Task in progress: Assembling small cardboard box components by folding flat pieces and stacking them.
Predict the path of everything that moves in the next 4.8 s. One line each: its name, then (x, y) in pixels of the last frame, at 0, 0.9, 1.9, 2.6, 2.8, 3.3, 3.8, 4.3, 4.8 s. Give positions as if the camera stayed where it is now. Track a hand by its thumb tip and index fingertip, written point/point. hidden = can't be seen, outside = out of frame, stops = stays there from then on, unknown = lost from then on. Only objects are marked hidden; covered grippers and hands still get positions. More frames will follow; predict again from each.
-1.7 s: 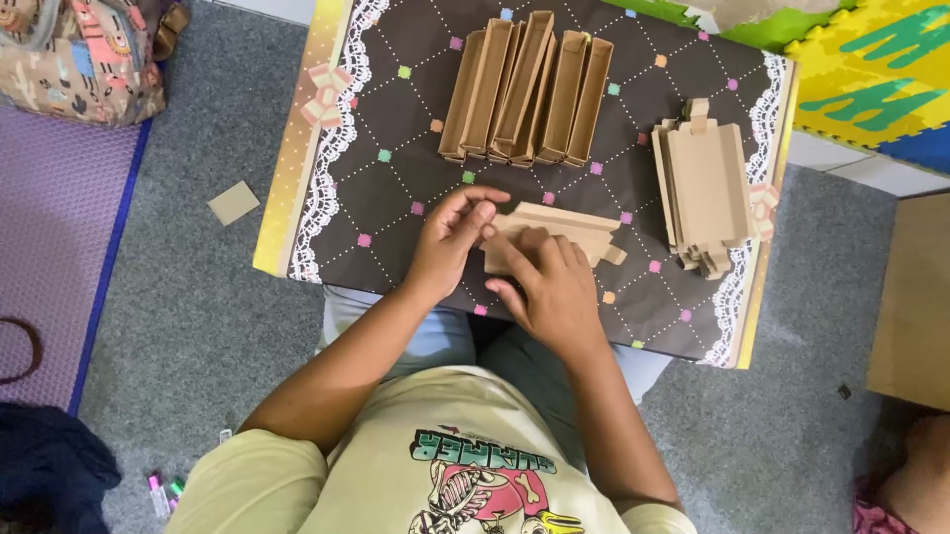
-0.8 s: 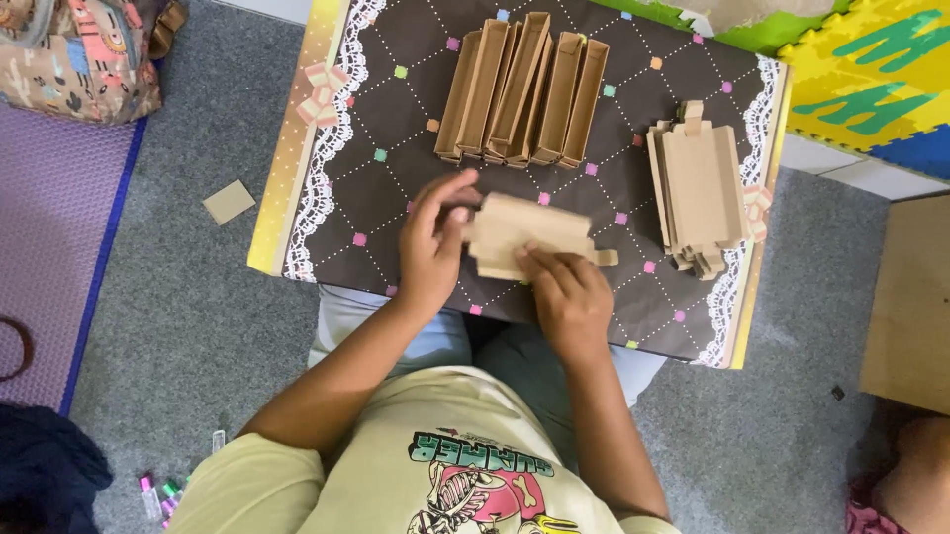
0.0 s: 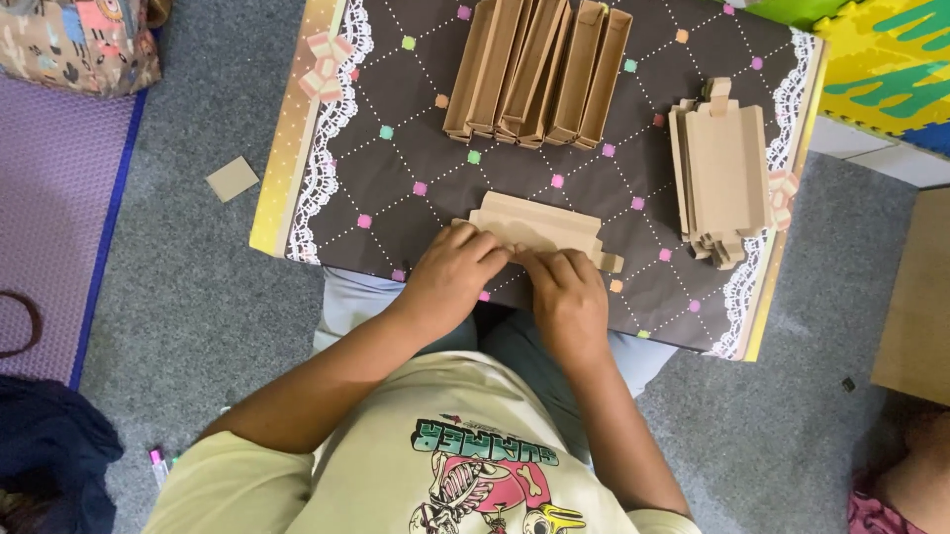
brown cardboard box piece: (534, 234) (533, 233) (531, 231) (515, 246) (515, 255) (513, 253) (511, 242) (509, 244) (512, 257)
left hand: (497, 262)/(507, 256) (508, 259)/(501, 251) (485, 258)/(496, 217) (469, 250)/(490, 180) (476, 241)/(489, 221) (480, 238)/(488, 231) (493, 238)/(495, 233) (479, 228)/(495, 207) (482, 253)/(488, 255)
right hand: (535, 267)/(522, 259) (542, 266)/(548, 258) (562, 273)/(560, 257) (527, 294)/(520, 285) (533, 279)/(534, 265) (540, 276)/(522, 234) (495, 274)/(521, 212) (526, 234)/(522, 203) (533, 255)/(528, 256)

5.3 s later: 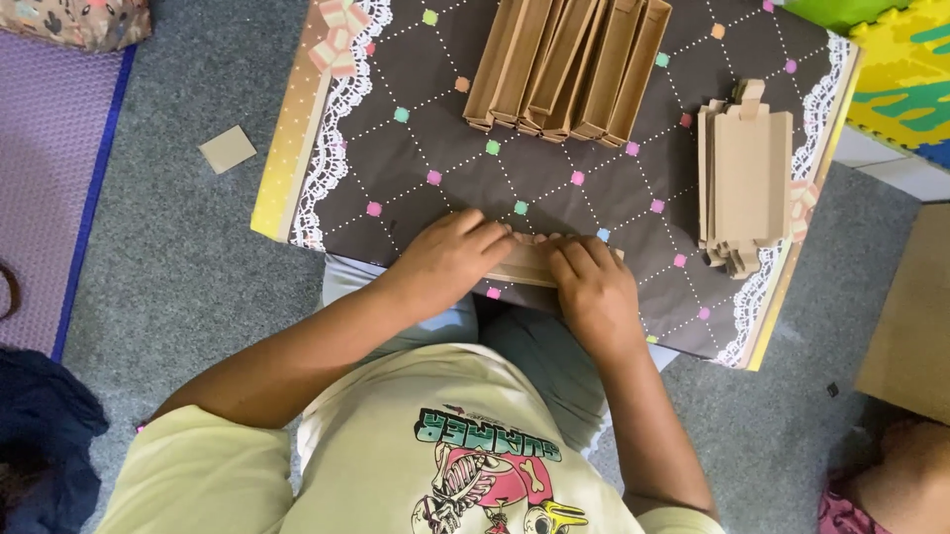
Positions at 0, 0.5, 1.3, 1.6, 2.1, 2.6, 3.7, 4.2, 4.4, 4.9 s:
brown cardboard box piece: (527, 261) (525, 259) (544, 230) (547, 207) (560, 228) (537, 266) (521, 278) (516, 281) stops
left hand: (495, 247)/(506, 243) (505, 279)/(510, 253) (508, 250)/(482, 169) (546, 248)/(543, 199) (530, 236)/(508, 241) (540, 243)/(554, 214) (533, 236)/(544, 231) (538, 232)/(539, 226) (542, 242)/(549, 222) (544, 229)/(549, 228)
right hand: (556, 256)/(549, 257) (557, 279)/(536, 247) (559, 246)/(565, 228) (541, 226)/(582, 184) (588, 250)/(630, 186) (569, 232)/(587, 214) (532, 240)/(559, 208) (542, 234)/(555, 226) (546, 232)/(567, 215) (539, 235)/(549, 220)

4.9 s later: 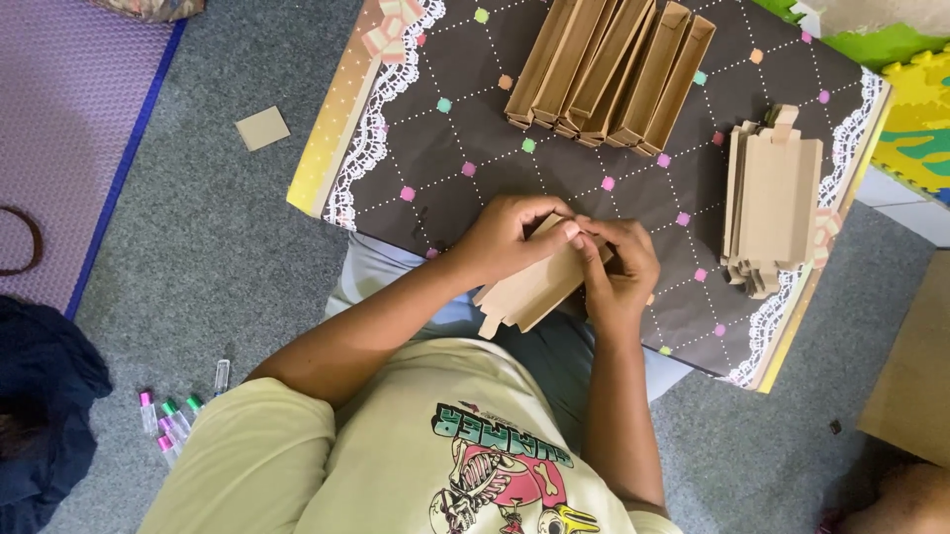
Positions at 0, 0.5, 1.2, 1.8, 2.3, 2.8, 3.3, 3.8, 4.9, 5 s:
brown cardboard box piece: (540, 277) (538, 274) (549, 282) (576, 271) (581, 244) (574, 231) (551, 237) (551, 230) (554, 223) (554, 221)
left hand: (580, 226)/(583, 226) (563, 223)/(574, 221) (569, 242)/(573, 235) (582, 250)/(588, 247) (568, 225)/(579, 210) (575, 231)/(590, 200) (549, 226)/(564, 224) (556, 243)/(559, 215) (542, 230)/(539, 215) (544, 224)/(537, 215)
right hand: (571, 233)/(582, 219) (569, 237)/(590, 212) (605, 228)/(632, 224) (659, 225)/(668, 231) (638, 262)/(664, 204) (582, 239)/(617, 211) (585, 227)/(582, 216) (578, 227)/(577, 225) (563, 240)/(572, 231) (567, 238)/(574, 231)

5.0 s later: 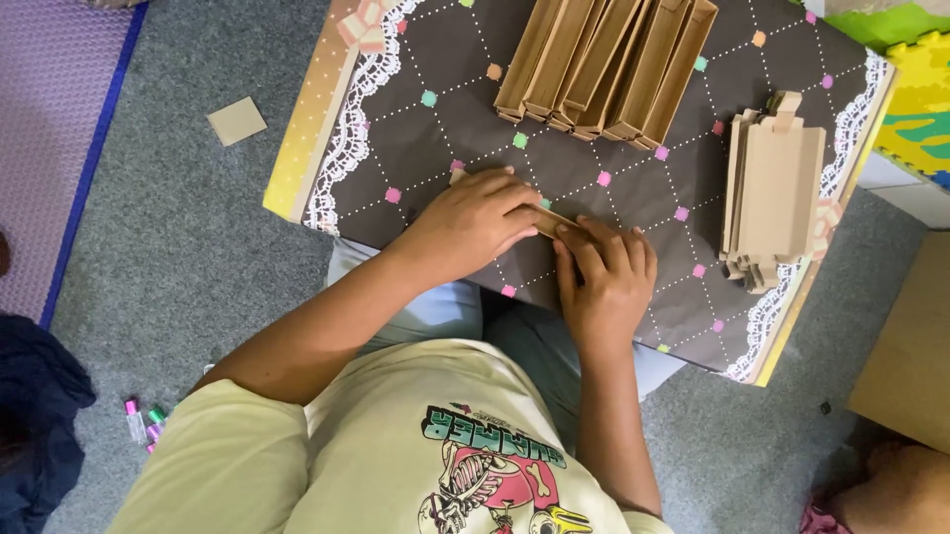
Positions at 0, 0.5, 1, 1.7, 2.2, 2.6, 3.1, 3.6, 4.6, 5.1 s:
brown cardboard box piece: (546, 221) (551, 222) (532, 217) (551, 220) (541, 258) (539, 266) (539, 281) (541, 280) (541, 288) (544, 293)
left hand: (535, 225)/(528, 215) (542, 216)/(532, 213) (499, 211)/(495, 137) (529, 172)/(541, 127) (588, 190)/(610, 188) (590, 208)/(630, 197) (574, 242)/(618, 204) (576, 237)/(615, 184) (564, 273)/(607, 181) (563, 278)/(623, 182)
right hand: (559, 239)/(567, 232) (559, 230)/(570, 228) (552, 240)/(568, 231) (544, 265)/(575, 239) (602, 249)/(620, 209) (582, 245)/(592, 215) (591, 244)/(584, 228) (591, 241)/(593, 231) (580, 253)/(589, 232) (583, 246)/(592, 237)

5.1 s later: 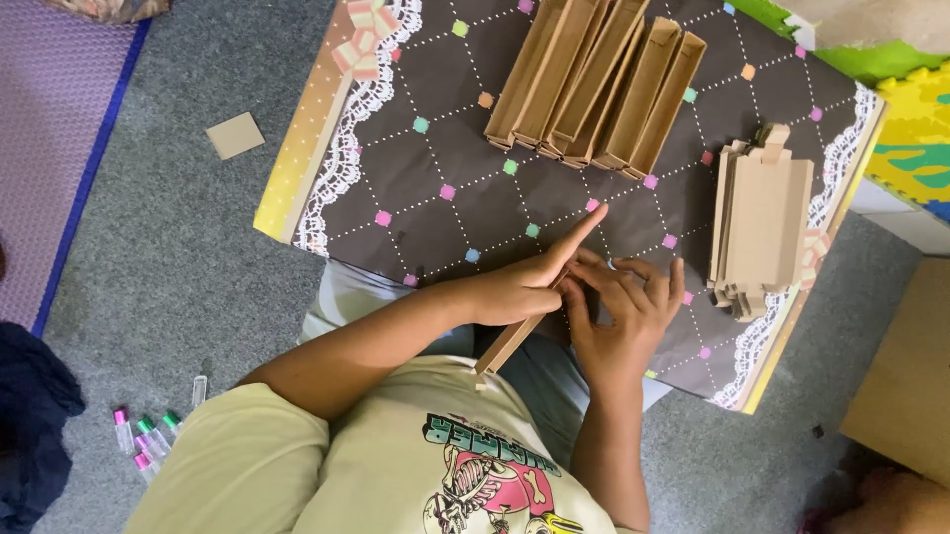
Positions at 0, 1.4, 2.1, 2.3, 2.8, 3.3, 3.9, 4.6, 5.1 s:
brown cardboard box piece: (527, 319) (557, 281) (541, 213) (533, 225) (548, 296) (542, 311) (537, 313) stops
left hand: (547, 305)/(606, 212) (577, 271)/(610, 235) (507, 183)/(576, 210) (505, 192)/(551, 192) (578, 256)/(601, 222) (573, 263)/(596, 249) (584, 277)/(598, 232) (576, 275)/(612, 238) (580, 284)/(614, 237)
right hand: (567, 274)/(576, 266) (627, 243)/(626, 252) (570, 259)/(597, 249) (533, 293)/(565, 280) (611, 271)/(615, 253) (602, 270)/(607, 261) (590, 278)/(612, 271) (583, 275)/(594, 263) (588, 272)/(595, 265)

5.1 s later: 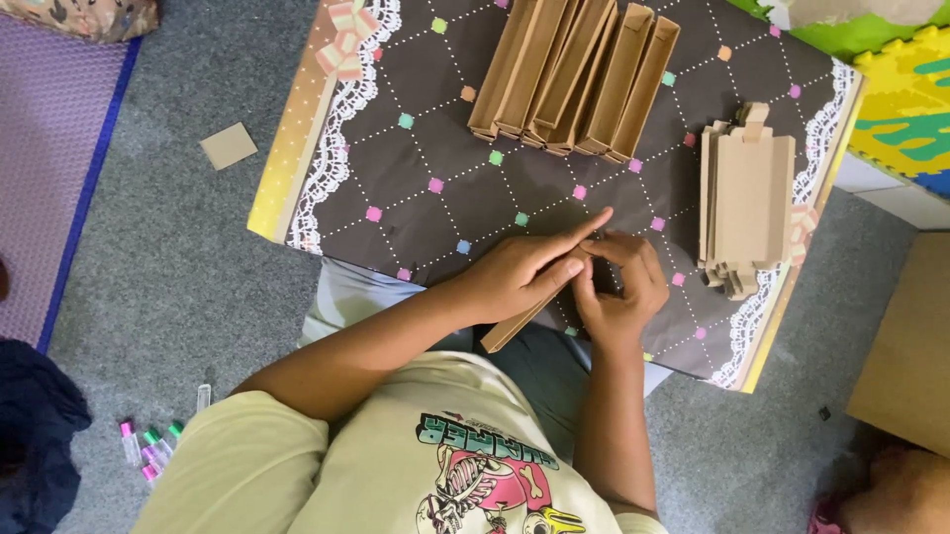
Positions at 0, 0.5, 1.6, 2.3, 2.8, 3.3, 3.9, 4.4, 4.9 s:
brown cardboard box piece: (534, 301) (586, 229) (551, 219) (550, 219) (521, 201) (556, 203) (512, 229) (502, 224) (524, 223)
left hand: (573, 265)/(604, 216) (550, 254)/(572, 191) (512, 184)/(517, 183) (558, 224)/(565, 215) (517, 192)/(547, 186) (548, 213)/(571, 216) (506, 198)/(518, 211) (466, 176)/(497, 182) (484, 214)/(481, 183)
right hand: (581, 252)/(588, 246) (631, 254)/(625, 244) (584, 238)/(595, 236) (575, 251)/(594, 241) (527, 280)/(548, 251) (531, 273)/(539, 270) (514, 294)/(526, 291) (517, 297)/(529, 288) (568, 244)/(576, 231)

